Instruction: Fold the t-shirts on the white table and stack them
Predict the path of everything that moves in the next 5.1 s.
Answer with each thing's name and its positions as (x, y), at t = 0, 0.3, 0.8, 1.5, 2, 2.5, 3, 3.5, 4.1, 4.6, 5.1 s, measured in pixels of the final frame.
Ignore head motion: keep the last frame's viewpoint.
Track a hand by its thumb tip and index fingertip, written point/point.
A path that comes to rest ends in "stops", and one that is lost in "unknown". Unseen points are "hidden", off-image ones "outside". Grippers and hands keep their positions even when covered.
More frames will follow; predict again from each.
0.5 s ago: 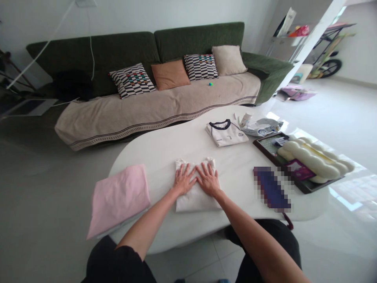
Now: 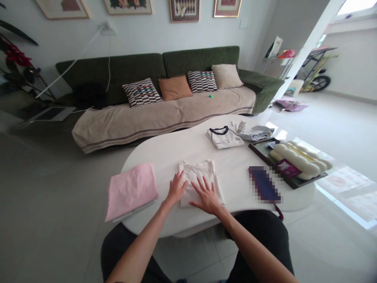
white t-shirt with pink rainbow print: (199, 181) (200, 195) (193, 199) (200, 192) (201, 190) (206, 180) (225, 147) (228, 131) (224, 138) stops
pink t-shirt with colorful print: (132, 189) (132, 189) (132, 189) (132, 189) (132, 189) (132, 189) (132, 189) (132, 189) (129, 190) (164, 201) (165, 201)
left hand: (187, 182)/(184, 172) (180, 228)/(185, 230) (192, 233)/(205, 230) (177, 195)/(178, 194) (184, 177)/(183, 177) (187, 181)/(183, 179) (208, 150)/(204, 144) (219, 140)/(213, 137) (157, 174)/(154, 168) (167, 214)/(164, 199) (144, 196)/(144, 191)
right hand: (192, 203)/(192, 183) (197, 230)/(191, 209) (194, 190)/(188, 186) (229, 198)/(226, 196) (208, 173)/(208, 172) (214, 179)/(212, 178) (232, 148)/(228, 143) (234, 134)/(236, 129) (217, 164)/(215, 159) (191, 209)/(187, 198) (176, 189)/(178, 187)

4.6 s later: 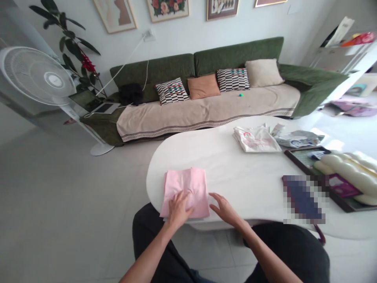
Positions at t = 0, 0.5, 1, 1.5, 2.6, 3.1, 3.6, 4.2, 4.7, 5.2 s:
pink t-shirt with colorful print: (186, 192) (187, 192) (189, 124) (233, 178) (250, 177) (230, 115) (228, 180) (226, 179) stops
left hand: (190, 203)/(188, 189) (171, 182)/(171, 179) (165, 114)/(165, 107) (199, 205)/(203, 194) (194, 176)/(196, 177) (163, 103)/(162, 103) (195, 215)/(200, 215) (186, 158)/(183, 155) (182, 147)/(180, 146) (186, 144)/(184, 141)
right hand: (213, 203)/(209, 193) (200, 183)/(202, 181) (223, 117)/(218, 109) unknown

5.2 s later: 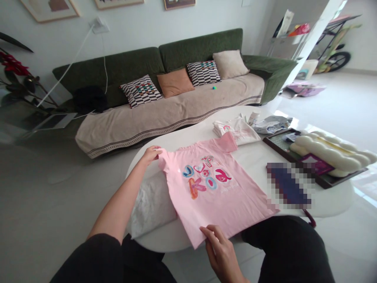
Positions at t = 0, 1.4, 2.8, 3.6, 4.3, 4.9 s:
pink t-shirt with colorful print: (212, 186) (223, 188) (216, 192) (213, 186) stops
left hand: (163, 153)/(161, 150) (190, 150)/(188, 146) (174, 153)/(174, 152) (173, 158)/(174, 154) (177, 157)/(174, 152) (176, 157)/(174, 152)
right hand: (210, 242)/(199, 230) (219, 227)/(223, 234) unknown

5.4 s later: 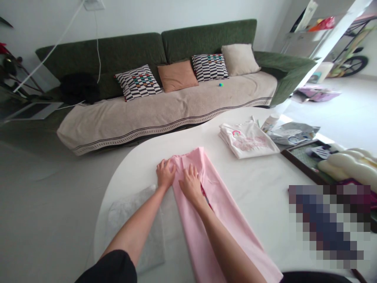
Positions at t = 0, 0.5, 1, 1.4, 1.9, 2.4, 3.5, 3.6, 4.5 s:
left hand: (174, 166)/(171, 159) (174, 160)/(174, 157) (207, 147)/(204, 149) (207, 148)/(201, 150) (198, 154)/(195, 155) (193, 158)/(189, 160) (188, 172)/(186, 171) (189, 169)/(185, 165) (208, 166)/(207, 156)
right hand: (184, 179)/(184, 171) (239, 208)/(239, 200) (242, 209)/(243, 216) (245, 216)/(240, 207) (232, 227)/(227, 207) (234, 234)/(225, 220) (238, 243)/(230, 226) (238, 243)/(230, 226) (206, 199)/(207, 180)

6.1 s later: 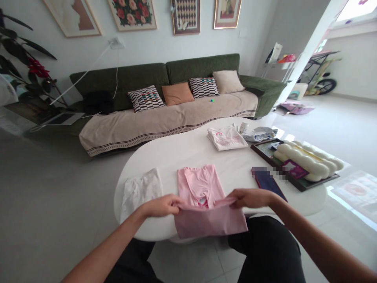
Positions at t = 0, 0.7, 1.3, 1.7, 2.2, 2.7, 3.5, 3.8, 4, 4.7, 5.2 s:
pink t-shirt with colorful print: (206, 203) (199, 183) (198, 188) (199, 184) (199, 184) (173, 188) (202, 170) (204, 164) (203, 163) (204, 156) (217, 131)
left hand: (178, 214)/(186, 216) (181, 172)/(181, 174) (181, 205)/(179, 203) (195, 184)/(193, 173) (178, 206)/(181, 207) (185, 213)/(209, 220) (183, 170)/(180, 169) (183, 164)/(183, 164) (184, 162)/(184, 161) (185, 166)/(183, 167) (196, 149)/(196, 145)
right hand: (234, 210)/(228, 208) (218, 175)/(219, 169) (205, 188)/(204, 177) (196, 193)/(198, 180) (195, 226)/(187, 207) (190, 172)/(186, 173) (218, 171)/(220, 170) (212, 159)/(213, 165) (211, 157)/(211, 156) (215, 163)/(216, 164) (226, 146)/(224, 145)

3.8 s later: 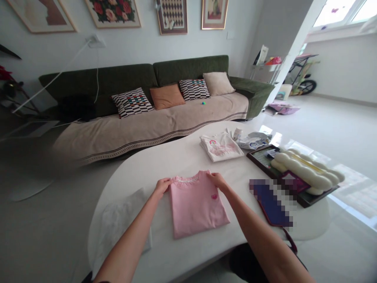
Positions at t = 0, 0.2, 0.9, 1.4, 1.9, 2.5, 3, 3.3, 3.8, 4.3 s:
pink t-shirt with colorful print: (197, 204) (197, 202) (197, 189) (213, 160) (224, 142) (216, 155) stops
plain white t-shirt: (121, 224) (121, 224) (121, 224) (121, 224) (121, 224) (127, 228) (133, 223) (140, 230) (161, 221) (164, 213)
left hand: (174, 182)/(174, 182) (175, 180)/(175, 178) (176, 185)/(174, 186) (188, 167)/(187, 161) (213, 153)/(207, 148) (125, 217)/(118, 209) (126, 224)/(127, 218) (168, 276)/(173, 264) (147, 230)/(161, 221) (53, 216)/(60, 207)
right hand: (207, 175)/(208, 181) (206, 172)/(205, 170) (210, 179)/(211, 179) (222, 161)/(220, 159) (237, 143)/(237, 140) (203, 193)/(199, 189) (163, 236)/(157, 226) (187, 234)/(176, 230) (177, 236)/(175, 232) unknown

